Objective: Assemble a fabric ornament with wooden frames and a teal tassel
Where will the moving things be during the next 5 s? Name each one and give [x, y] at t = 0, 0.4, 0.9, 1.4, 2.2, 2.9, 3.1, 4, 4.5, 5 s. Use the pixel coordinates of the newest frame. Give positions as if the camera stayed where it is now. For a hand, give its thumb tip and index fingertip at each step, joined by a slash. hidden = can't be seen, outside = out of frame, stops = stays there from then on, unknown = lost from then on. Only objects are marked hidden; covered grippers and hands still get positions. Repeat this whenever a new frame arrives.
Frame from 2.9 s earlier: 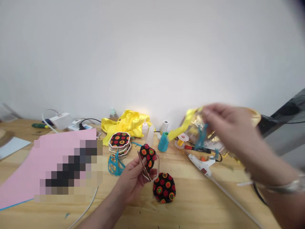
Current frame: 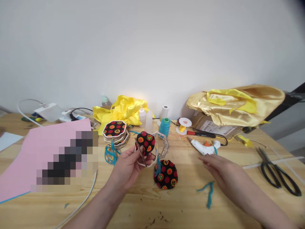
octagonal wooden lattice frame: [160, 146] [160, 145] [163, 148] [159, 152] [134, 134] [132, 134] [134, 134] [132, 133] [149, 147] [151, 148]
small black patterned fabric piece: [145, 143] [145, 143] [152, 146] [157, 150] [145, 146] [173, 143] [180, 146] stops
round wooden ring: [144, 151] [143, 153] [148, 155] [158, 154] [145, 145] [180, 139] [182, 145] stops
scalloped thin wooden frame: [147, 155] [147, 155] [150, 157] [155, 159] [137, 151] [137, 151] [137, 151] [144, 150] [165, 171] [168, 170]
teal tassel strand: [158, 166] [160, 167] [229, 96] [227, 100] stops
left hand: [147, 147]/[149, 144] [146, 147]/[148, 144] [151, 150]/[152, 151] [152, 151]/[156, 150] [128, 138]/[125, 139] [125, 138]/[123, 139] [127, 138]/[125, 139] [126, 138]/[124, 140] [143, 145]/[141, 146] [146, 146]/[144, 147]
right hand: [205, 166]/[195, 161] [158, 178]/[163, 188] [213, 115]/[215, 108] [163, 149]/[161, 150] [152, 143]/[151, 148] [179, 134]/[182, 142] [186, 140]/[188, 145] [150, 163]/[150, 140] [172, 185]/[162, 157] [173, 184]/[164, 159]

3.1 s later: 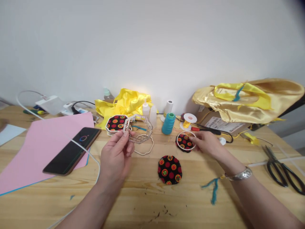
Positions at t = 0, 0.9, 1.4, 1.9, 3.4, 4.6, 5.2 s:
octagonal wooden lattice frame: [139, 128] [136, 127] [154, 142] [156, 143] [153, 136] [174, 162] [175, 167]
scalloped thin wooden frame: [143, 145] [150, 145] [172, 167] [174, 166] [152, 144] stops
left hand: [131, 132]/[129, 134] [130, 132]/[128, 134] [148, 140]/[145, 140] [150, 141]/[149, 142] [146, 139]/[143, 134] [166, 156]/[166, 152] [167, 160]/[166, 160]
right hand: [191, 136]/[193, 141] [154, 158]/[154, 135] [177, 180]/[167, 152] [178, 179]/[168, 155] [160, 146]/[150, 134] [179, 153]/[180, 156] [179, 153]/[175, 150]

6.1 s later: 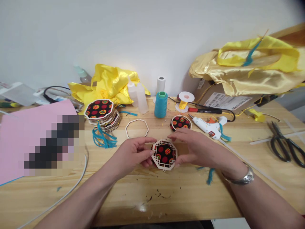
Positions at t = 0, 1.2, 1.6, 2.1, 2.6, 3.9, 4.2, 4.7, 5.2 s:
left hand: [156, 151]/[158, 141] [158, 168]/[159, 138] [158, 168]/[159, 143] [159, 169]/[159, 144] [160, 167]/[158, 144] stops
right hand: [173, 164]/[168, 142] [171, 163]/[164, 142] [170, 165]/[165, 144] [171, 166]/[165, 145] [171, 167]/[164, 144] [170, 166]/[164, 145] [170, 169]/[163, 145] [184, 131]/[181, 132] [179, 131]/[180, 134]

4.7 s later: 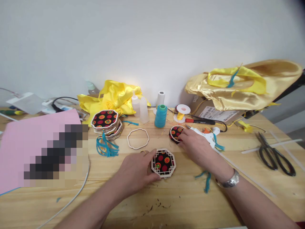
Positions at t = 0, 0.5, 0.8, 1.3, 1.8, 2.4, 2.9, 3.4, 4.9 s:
small black patterned fabric piece: [176, 134] [175, 135] [175, 135] [177, 133] [174, 135] [177, 129] [165, 130] stops
round wooden ring: [178, 134] [177, 133] [181, 132] [162, 150] [149, 144] [147, 140] [165, 154] [173, 135] [174, 135]
left hand: [160, 175]/[159, 153] [159, 176]/[157, 149] [160, 178]/[156, 149] [160, 159]/[153, 135] [148, 140]/[149, 142] [140, 136]/[145, 139] [158, 153]/[164, 155] [142, 141]/[142, 137] [162, 176]/[162, 152]
right hand: [182, 141]/[180, 141] [178, 141]/[179, 144] [178, 142]/[178, 143] [175, 147]/[171, 148] [178, 140]/[176, 142] [182, 132]/[178, 133] [170, 144]/[172, 150] [183, 131]/[180, 133] [169, 174]/[164, 153]

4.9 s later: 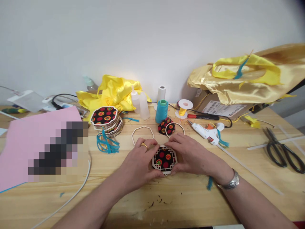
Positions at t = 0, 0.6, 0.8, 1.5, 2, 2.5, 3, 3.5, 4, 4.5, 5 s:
teal tassel with yellow loop: [210, 183] [210, 183] [210, 183] [210, 183] [210, 183] [210, 173] [176, 176] [155, 154] [158, 152] stops
left hand: [163, 173]/[163, 149] [164, 172]/[165, 148] [163, 171]/[163, 148] [164, 173]/[163, 147] [161, 172]/[160, 146] [162, 173]/[159, 143] [164, 162]/[169, 155] [160, 151]/[158, 159] [159, 153]/[160, 158] [160, 155]/[167, 153] [159, 154]/[167, 155]
right hand: [170, 171]/[165, 150] [169, 172]/[166, 152] [169, 171]/[164, 150] [169, 170]/[164, 150] [196, 128]/[194, 130] [221, 161]/[210, 161] [188, 167]/[180, 171] [171, 138]/[164, 139] [164, 149]/[165, 155] [163, 153]/[164, 161] [164, 147]/[164, 153]

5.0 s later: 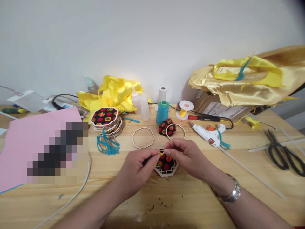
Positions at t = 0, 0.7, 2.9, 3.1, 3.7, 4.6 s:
teal tassel with yellow loop: [160, 154] [164, 160] [148, 141] [152, 144] [158, 151] [156, 152]
black scissors: [282, 152] [282, 152] hidden [230, 165] [174, 148] [171, 152]
left hand: [160, 156]/[168, 156] [164, 163]/[178, 165] [146, 143]/[150, 143] [151, 145]/[153, 147] [158, 152]/[164, 154] [154, 151]/[159, 157]
right hand: [165, 149]/[165, 155] [166, 156]/[170, 161] unknown

